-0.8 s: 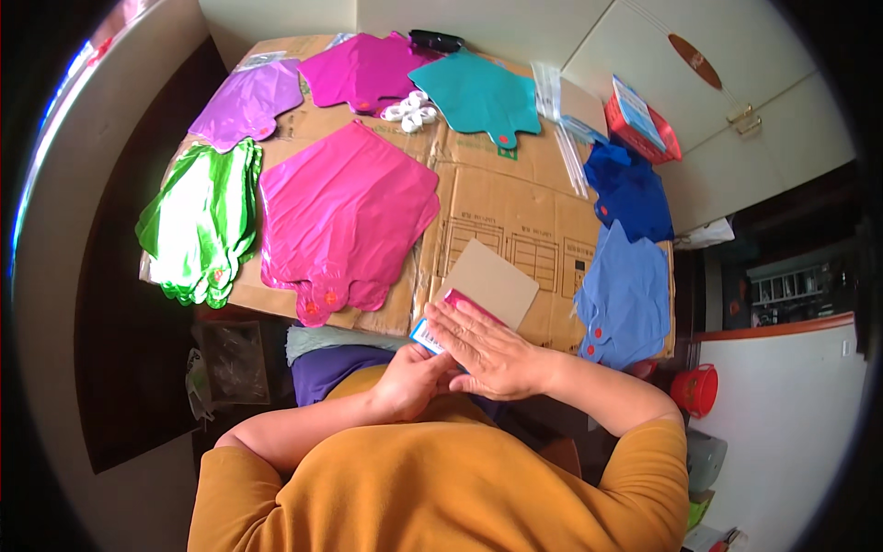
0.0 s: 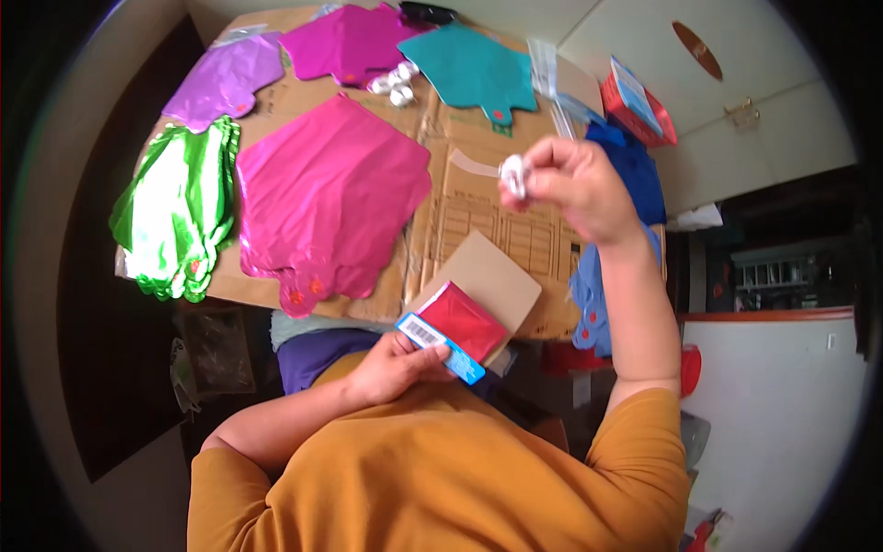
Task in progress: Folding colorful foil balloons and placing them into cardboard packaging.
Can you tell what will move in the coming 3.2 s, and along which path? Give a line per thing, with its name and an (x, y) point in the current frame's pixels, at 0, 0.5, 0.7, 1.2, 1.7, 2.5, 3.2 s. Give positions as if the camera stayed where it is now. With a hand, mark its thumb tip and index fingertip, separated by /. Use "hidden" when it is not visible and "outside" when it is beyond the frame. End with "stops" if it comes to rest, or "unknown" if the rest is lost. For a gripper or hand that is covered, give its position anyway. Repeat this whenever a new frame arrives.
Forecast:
cardboard backing with folded pink foil balloon and blue barcode label: (466, 306) (461, 325) (462, 326) (455, 326) (454, 314) (452, 304) (447, 262)
small white ribbon coil: (513, 175) (506, 363) (515, 336) (473, 326) hidden hidden hidden
left hand: (445, 347)/(456, 348) (434, 359)/(450, 351) (436, 358)/(451, 351) (436, 354)/(450, 354) (440, 343)/(455, 340) (438, 336)/(448, 330) (419, 299)/(429, 298)
right hand: (523, 174)/(517, 171) (514, 349)/(505, 347) (522, 326)/(519, 322) (472, 329)/(457, 328) (463, 320)/(466, 321) (460, 319)/(462, 290) (527, 171)/(516, 164)

